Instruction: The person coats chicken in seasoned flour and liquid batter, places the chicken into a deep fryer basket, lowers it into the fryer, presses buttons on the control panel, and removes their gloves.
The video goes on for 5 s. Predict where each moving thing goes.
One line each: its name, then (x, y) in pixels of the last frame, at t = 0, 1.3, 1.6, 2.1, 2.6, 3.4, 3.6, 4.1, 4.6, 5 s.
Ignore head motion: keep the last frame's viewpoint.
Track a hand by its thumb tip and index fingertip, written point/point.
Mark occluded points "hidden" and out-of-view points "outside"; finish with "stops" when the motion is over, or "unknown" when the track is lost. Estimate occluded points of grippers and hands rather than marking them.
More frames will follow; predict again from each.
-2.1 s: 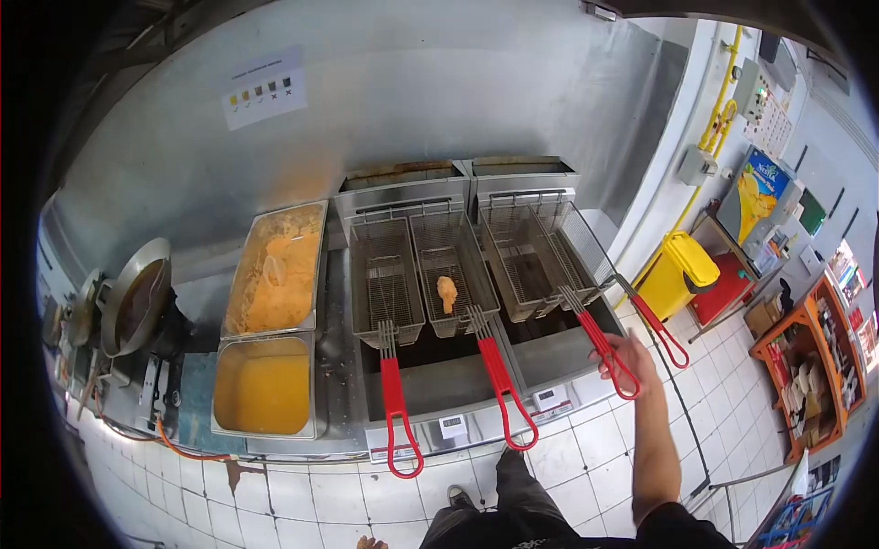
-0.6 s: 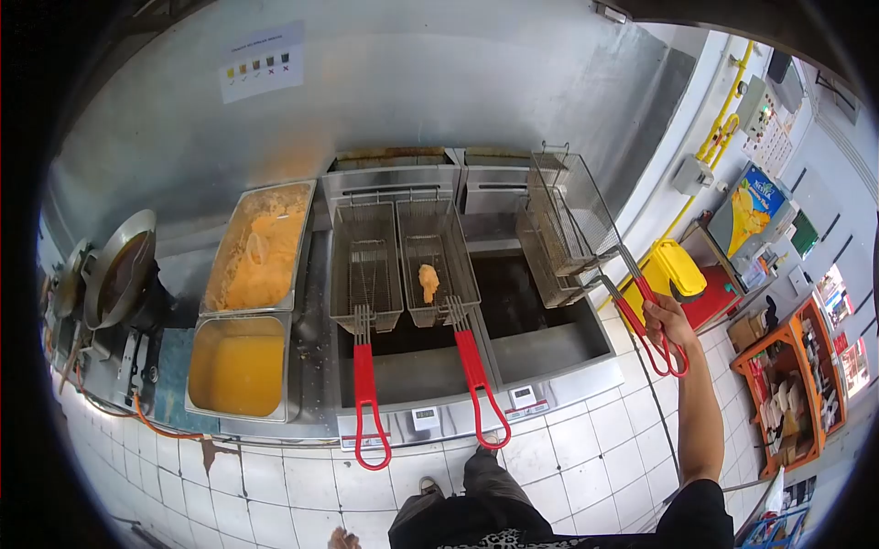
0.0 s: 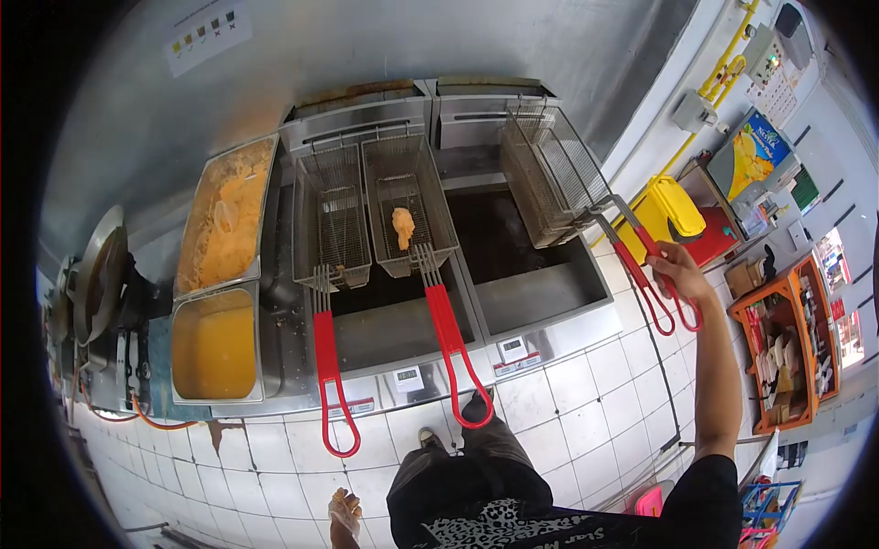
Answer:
clear plastic glove: (345, 513) (356, 526) (351, 521) (345, 511) (349, 507) (354, 500) stops
left hand: (338, 488)/(345, 490) (347, 504)/(354, 504) (341, 499)/(350, 500) (340, 486)/(347, 487) (348, 483)/(353, 485) (353, 477)/(358, 479) stops
right hand: (647, 259)/(646, 258) (415, 414)/(409, 384) (489, 389)/(496, 362) (506, 379)/(518, 353) (510, 377)/(520, 353) (509, 377)/(520, 352) (507, 379)/(518, 352) stops

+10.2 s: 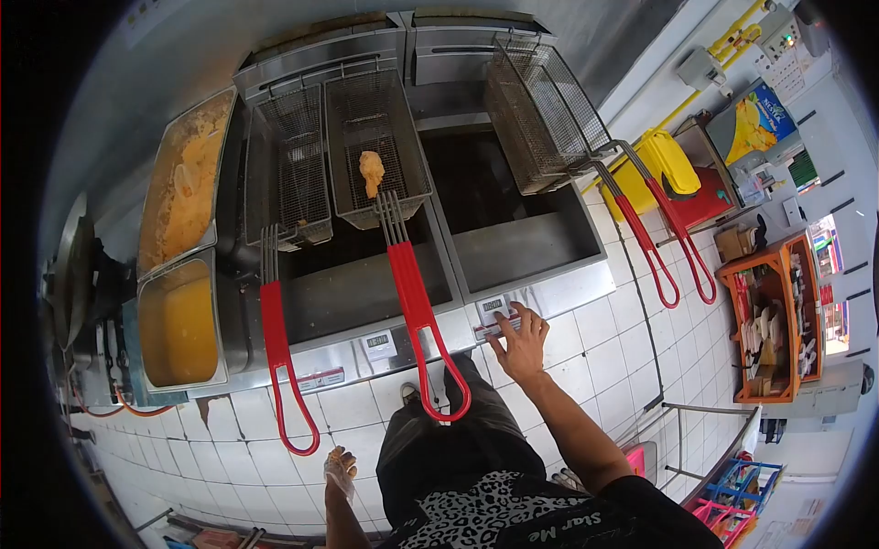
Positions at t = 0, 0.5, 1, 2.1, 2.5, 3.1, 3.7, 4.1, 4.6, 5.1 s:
wire fryer basket with red handle: (376, 148) (376, 148) (376, 148) (376, 148) (374, 145) (446, 139) (467, 151) (466, 168) (460, 172) (460, 172)
breaded chicken piece: (371, 170) (371, 170) (371, 170) (371, 170) (371, 171) (437, 164) (459, 177) (458, 189) stops
clear plastic glove: (341, 471) (339, 471) (338, 468) (341, 482) (339, 483) (342, 485) (341, 456) (348, 461) (312, 495) (216, 529)
left hand: (337, 447)/(342, 449) (335, 447)/(340, 449) (334, 445)/(339, 447) (337, 456)/(341, 458) (335, 456)/(340, 457) (338, 460)/(343, 462) (334, 431)/(340, 432) (339, 439)/(345, 439) (294, 469)/(305, 459) (207, 500)/(193, 467)
right hand: (490, 337)/(498, 315) (490, 337)/(497, 315) (491, 337)/(496, 315) (472, 323)/(459, 315) (398, 295)/(391, 302) (509, 342)/(512, 344) (528, 295)/(527, 299) (512, 272)/(512, 280) (475, 376)/(475, 362) (280, 527)/(264, 518)

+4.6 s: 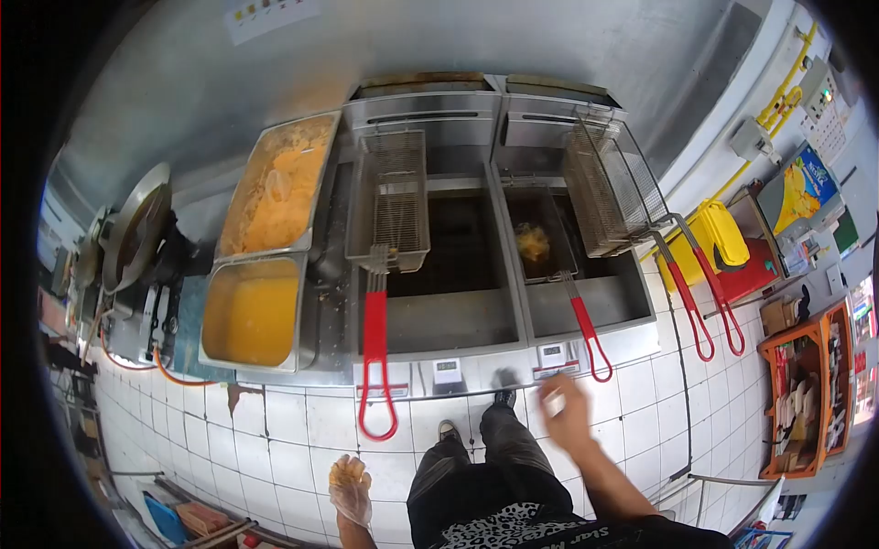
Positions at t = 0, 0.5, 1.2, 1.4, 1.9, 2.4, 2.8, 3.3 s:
clear plastic glove: (350, 490) (251, 493) (178, 270) (221, 231) (267, 225) (202, 216) hidden hidden
left hand: (334, 465)/(347, 459) (246, 467)/(238, 435) (195, 257)/(201, 243) (205, 235)/(218, 229) (175, 228)/(187, 221) (150, 262)/(168, 250) (377, 479)/(386, 459) (645, 490)/(648, 471)
right hand: (536, 401)/(538, 388) (316, 507)/(304, 494) (217, 252)/(216, 248) (250, 209)/(252, 206) (289, 217)/(299, 208) (230, 400)/(231, 377) (417, 509)/(425, 487) (669, 543)/(664, 511)

